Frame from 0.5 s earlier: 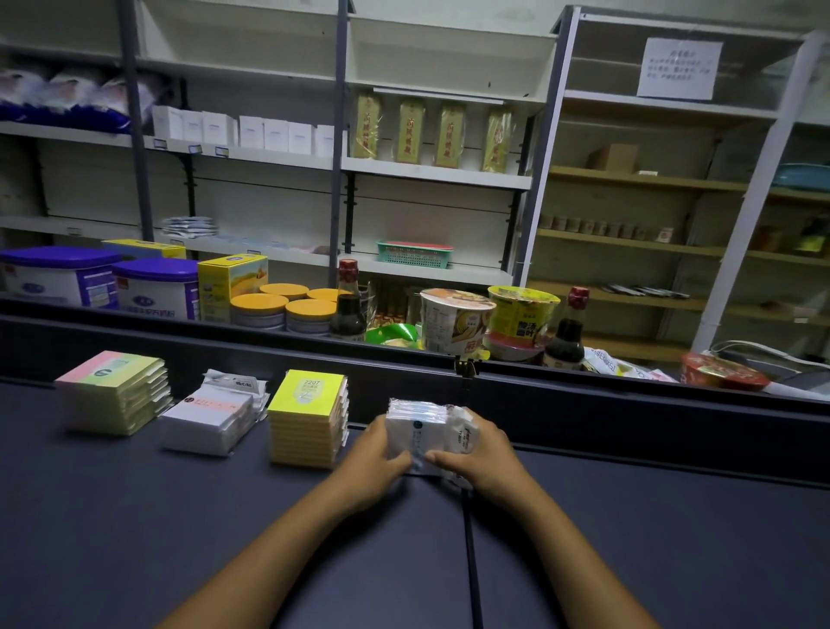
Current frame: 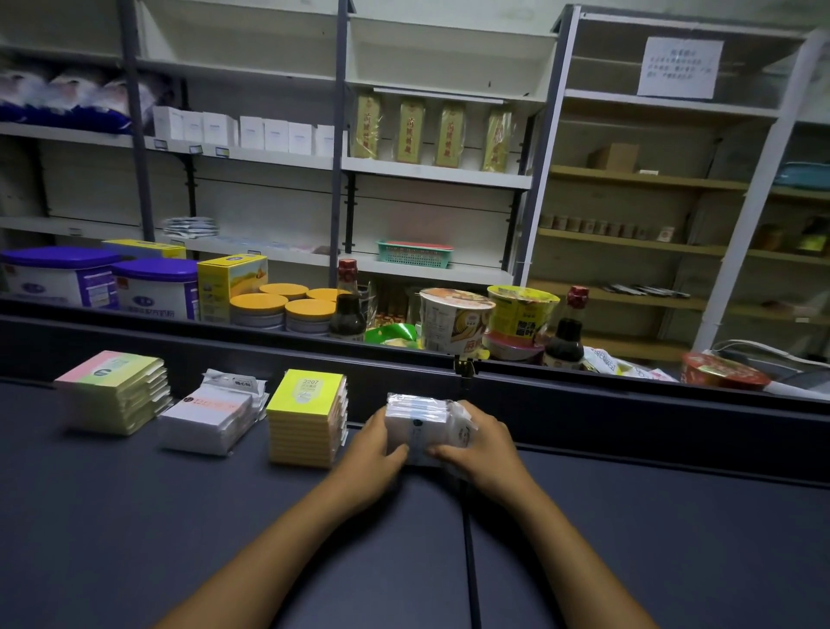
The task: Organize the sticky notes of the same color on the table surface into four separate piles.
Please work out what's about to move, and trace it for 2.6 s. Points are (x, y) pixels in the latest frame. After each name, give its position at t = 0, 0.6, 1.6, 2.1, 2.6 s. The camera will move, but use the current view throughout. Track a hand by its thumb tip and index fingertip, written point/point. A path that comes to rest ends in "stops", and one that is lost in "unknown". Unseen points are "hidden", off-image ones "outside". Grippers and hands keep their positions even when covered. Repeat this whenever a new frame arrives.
left hand: (404, 443)/(403, 401) (419, 436)/(403, 386) (396, 433)/(385, 459) (396, 433)/(382, 463) (396, 428)/(372, 454)
right hand: (431, 451)/(436, 415) (437, 451)/(440, 411) (432, 442)/(436, 447) (430, 440)/(433, 455) (432, 439)/(436, 459)

